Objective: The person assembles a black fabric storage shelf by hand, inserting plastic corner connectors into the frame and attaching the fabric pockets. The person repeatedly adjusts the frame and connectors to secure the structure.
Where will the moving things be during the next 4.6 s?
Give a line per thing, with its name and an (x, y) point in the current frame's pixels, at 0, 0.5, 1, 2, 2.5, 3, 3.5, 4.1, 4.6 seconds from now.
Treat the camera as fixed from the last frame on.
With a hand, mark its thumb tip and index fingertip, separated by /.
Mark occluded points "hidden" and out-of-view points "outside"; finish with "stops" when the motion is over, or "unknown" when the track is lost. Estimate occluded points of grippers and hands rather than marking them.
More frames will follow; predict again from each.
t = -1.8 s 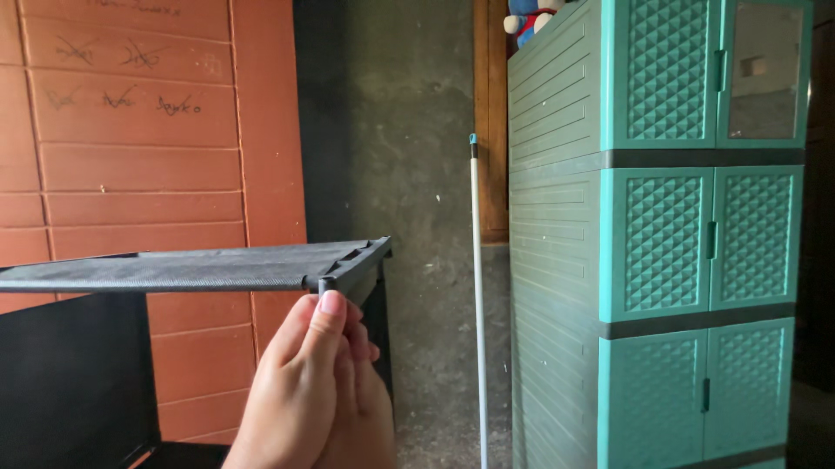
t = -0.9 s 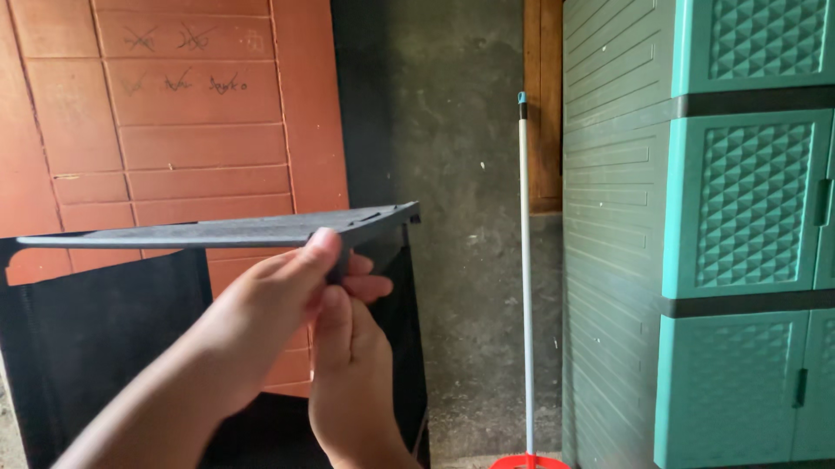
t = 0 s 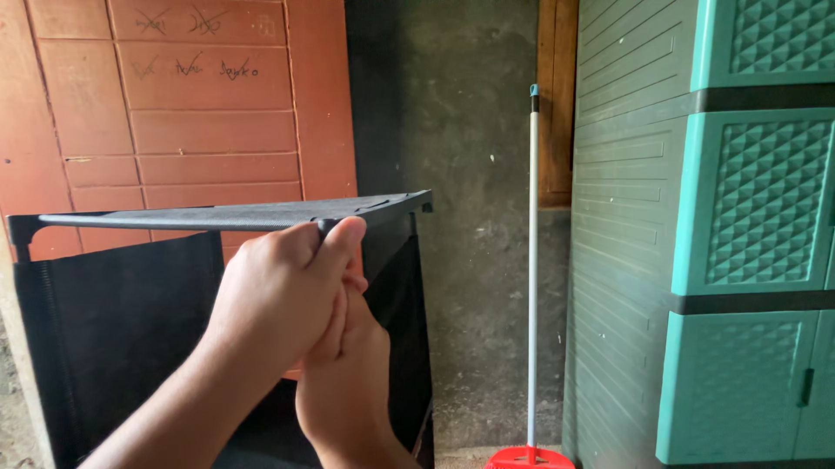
black fabric storage shelf: (209, 300) (193, 308) (197, 299) (203, 296) (210, 299) (228, 295) (229, 280) (232, 296) (191, 312)
left hand: (353, 233)/(334, 268) (304, 258)/(353, 266) (296, 292)/(327, 275) (331, 250)/(355, 249) (298, 253)/(315, 244) (348, 229)/(263, 251) (332, 240)/(350, 280) (330, 239)/(358, 274) (325, 245)/(351, 281)
right hand: (330, 282)/(306, 280) (330, 293)/(296, 299) (325, 267)/(297, 274) (341, 260)/(300, 309) (340, 260)/(300, 307) (347, 259)/(311, 300) (350, 263)/(308, 264) (350, 279)/(320, 263) (335, 293)/(317, 275)

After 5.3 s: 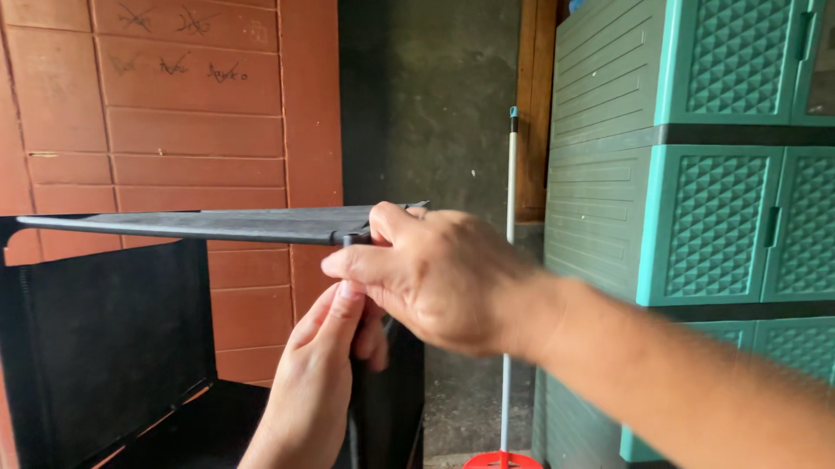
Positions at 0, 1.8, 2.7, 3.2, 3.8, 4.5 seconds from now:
black fabric storage shelf: (202, 313) (262, 297) (177, 335) (182, 325) (192, 295) (189, 301)
left hand: (349, 286)/(380, 305) (408, 341)/(436, 345) (346, 361)/(352, 337) (83, 325)/(70, 300) (68, 347)/(55, 330) (70, 356)/(56, 345)

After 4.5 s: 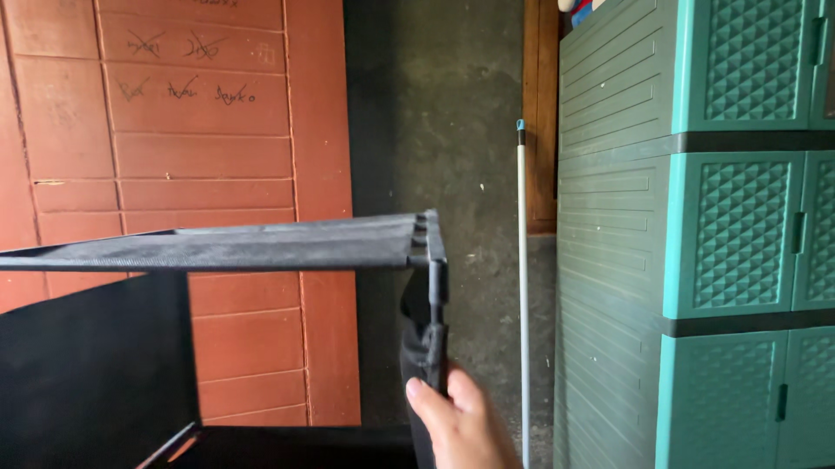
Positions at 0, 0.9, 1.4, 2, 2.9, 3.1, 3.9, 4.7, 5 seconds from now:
black fabric storage shelf: (196, 332) (271, 352) (292, 349) (322, 352) (352, 386) (344, 391) (336, 404) (332, 395) (334, 390)
left hand: (66, 397)/(51, 385) (78, 418)/(62, 410) (129, 430)/(119, 421) (226, 439)/(216, 401) outside/(286, 467) outside/(254, 448) (244, 368)/(259, 368) (217, 328)/(255, 336) (236, 303)/(271, 344)
right hand: (413, 387)/(410, 364) (473, 321)/(478, 312) (482, 318)/(485, 314) (484, 335)/(504, 298) (280, 446)/(286, 423) (259, 463)/(265, 432) (264, 346)/(249, 353) (266, 346)/(225, 359) (262, 337)/(221, 337)

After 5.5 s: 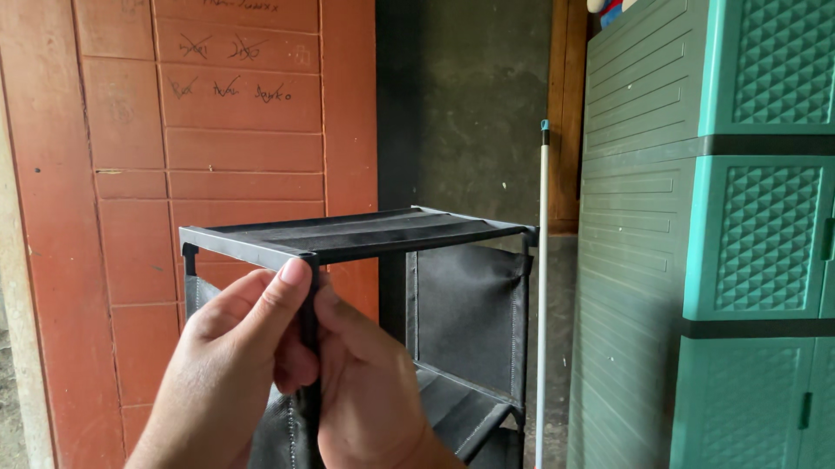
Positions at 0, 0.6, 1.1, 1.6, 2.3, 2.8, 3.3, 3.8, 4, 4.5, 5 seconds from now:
black fabric storage shelf: (365, 345) (367, 347) (358, 349) (352, 353) (361, 366) (377, 370) (378, 365) (381, 361) (382, 367) (365, 350) (386, 325)
left hand: (291, 271)/(313, 312) (294, 270)/(345, 295) (272, 313)/(309, 298) (285, 311)/(319, 305) (311, 315)/(334, 305) (373, 310)/(317, 261) (371, 319)/(331, 283) (371, 316)/(352, 317) (337, 317)/(356, 337) (287, 306)/(286, 297) (300, 300)/(311, 300)
right hand: (334, 287)/(288, 288) (329, 295)/(314, 294) (277, 280)/(287, 301) (290, 267)/(278, 312) (307, 274)/(295, 291) (314, 267)/(338, 294) (311, 262)/(334, 292) (317, 253)/(343, 299) (313, 271)/(361, 312) (319, 293)/(305, 306) (327, 329)/(295, 325)

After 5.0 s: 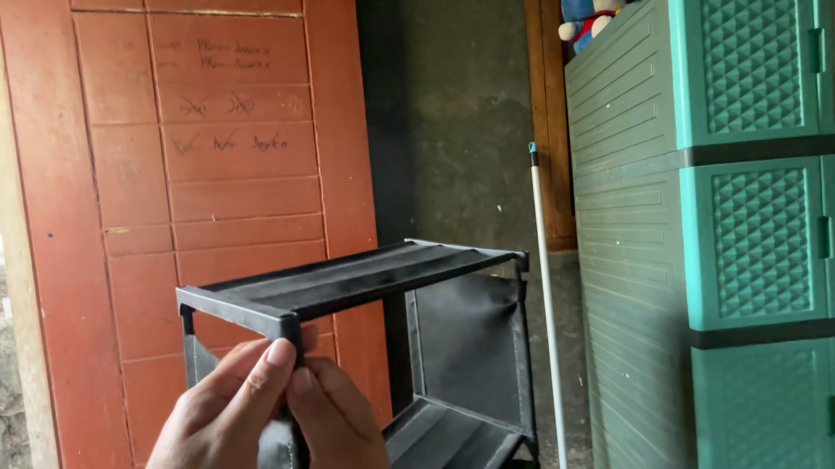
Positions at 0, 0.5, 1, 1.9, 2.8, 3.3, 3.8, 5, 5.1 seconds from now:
black fabric storage shelf: (365, 365) (382, 384) (387, 386) (401, 398) (407, 387) (404, 379) (397, 383) (368, 404) (364, 404)
left hand: (279, 347)/(293, 345) (298, 314)/(338, 322) (310, 309)/(345, 317) (336, 304)/(286, 289) (310, 318)/(346, 319) (305, 310)/(339, 318) (290, 356)/(314, 339) (356, 394)/(338, 375) (357, 393)/(338, 373)
right hand: (303, 374)/(274, 373) (327, 346)/(303, 347) (334, 346)/(324, 323) (328, 356)/(307, 380) (338, 353)/(314, 348) (331, 352)/(319, 335) (326, 339)/(333, 323) (290, 310)/(317, 344) (284, 311)/(310, 342)

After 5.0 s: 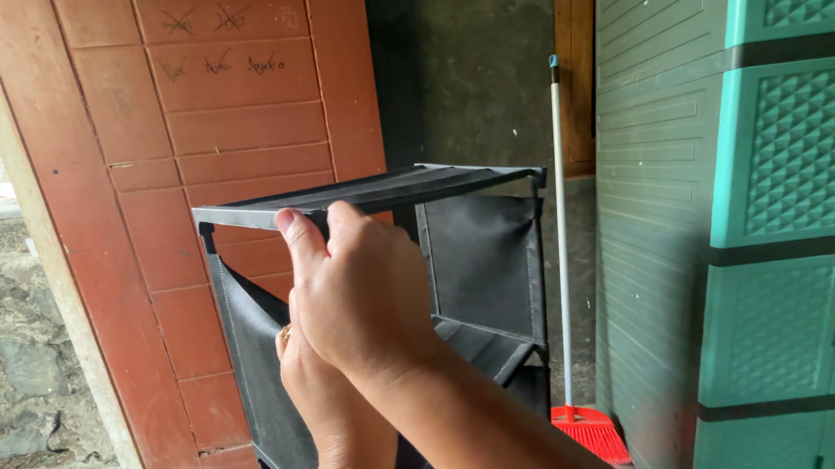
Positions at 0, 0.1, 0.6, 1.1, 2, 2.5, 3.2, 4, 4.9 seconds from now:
black fabric storage shelf: (385, 326) (381, 326) (379, 330) (381, 316) (365, 316) (375, 312) (398, 309) (412, 317) (433, 311)
left hand: (371, 317)/(350, 297) (372, 316)/(350, 296) (375, 316)/(350, 295) (346, 301)/(326, 298) (260, 273)/(270, 263) (304, 250)/(335, 280) (320, 221)/(357, 231) (308, 205)/(274, 210) (356, 216)/(304, 195)
right hand: (285, 219)/(321, 260) (277, 219)/(313, 257) (277, 221)/(315, 266) (270, 236)/(328, 273) (290, 275)/(269, 293) (320, 267)/(286, 297) (355, 254)/(323, 270) (337, 268)/(324, 309) (339, 266)/(324, 316)

